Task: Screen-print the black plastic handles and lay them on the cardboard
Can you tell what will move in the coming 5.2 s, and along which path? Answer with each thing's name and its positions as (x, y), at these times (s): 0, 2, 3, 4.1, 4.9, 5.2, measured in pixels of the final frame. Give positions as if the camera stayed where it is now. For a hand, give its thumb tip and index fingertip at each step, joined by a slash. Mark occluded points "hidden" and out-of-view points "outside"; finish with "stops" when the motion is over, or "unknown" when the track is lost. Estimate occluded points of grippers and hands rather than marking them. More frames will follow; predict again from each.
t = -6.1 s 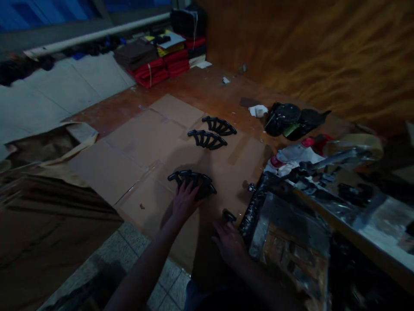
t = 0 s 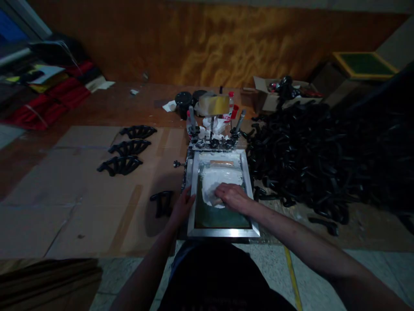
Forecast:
aluminium printing screen with green mesh: (221, 192) (232, 157) (221, 193) (241, 160) stops
small squeegee: (216, 194) (215, 135) (212, 182) (217, 135) stops
bunch of black plastic handles: (162, 202) hidden (150, 206) (150, 206) (152, 205) (157, 204)
black plastic handle: hidden (233, 184) hidden (217, 192) hidden hidden
black plastic handle: hidden hidden hidden hidden (257, 190) (236, 185)
right hand: (221, 196)/(217, 195) (237, 188)/(232, 182) (217, 187)/(215, 186) (241, 172)/(242, 175) (254, 196)/(257, 195) (239, 187)/(236, 183)

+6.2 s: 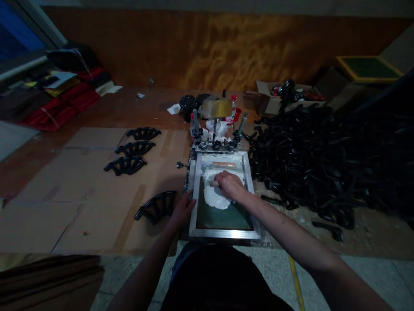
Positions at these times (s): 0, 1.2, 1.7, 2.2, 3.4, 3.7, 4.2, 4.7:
aluminium printing screen with green mesh: (223, 194) (245, 159) stops
small squeegee: (214, 180) (220, 137) stops
bunch of black plastic handles: (156, 205) (156, 205) (156, 206) (157, 205) (111, 189) (85, 188) (120, 182) (118, 184)
black plastic handle: hidden hidden hidden (239, 186) (215, 190) (215, 190) (215, 190) (211, 209)
left hand: (195, 199)/(193, 191) (182, 154)/(187, 151) (177, 213)/(172, 207) (147, 214)/(141, 216) unknown
right hand: (218, 186)/(216, 185) (231, 189)/(234, 187) (247, 196)/(241, 191) (240, 184)/(242, 182) (119, 220)/(112, 204) (93, 224)/(90, 206) (123, 218)/(122, 205) (204, 209)/(200, 194)

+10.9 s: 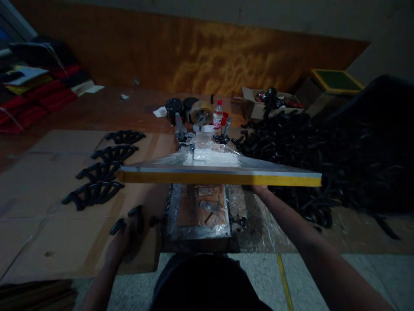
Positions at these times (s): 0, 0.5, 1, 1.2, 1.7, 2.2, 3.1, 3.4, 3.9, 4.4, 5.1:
aluminium printing screen with green mesh: (215, 168) (227, 163) (214, 200) (210, 198) (211, 199) (212, 200) (210, 165) (210, 165) (228, 162) (211, 198) (210, 200)
small squeegee: (202, 143) (202, 143) (202, 143) (202, 143) (200, 198) (202, 167) (206, 142) (206, 142) (206, 142) (206, 142) (198, 208)
black plastic handle: hidden (201, 201) hidden hidden hidden hidden (123, 230) (119, 232) (109, 237) stops
right hand: (249, 175)/(246, 170) (210, 202)/(199, 196) (239, 176)/(237, 170) (218, 174)/(219, 159) (208, 205)/(205, 206) (210, 168)/(207, 155) (225, 187)/(221, 183) (250, 173)/(247, 168) (208, 205)/(198, 200) (226, 172)/(227, 161) (207, 209)/(203, 207)

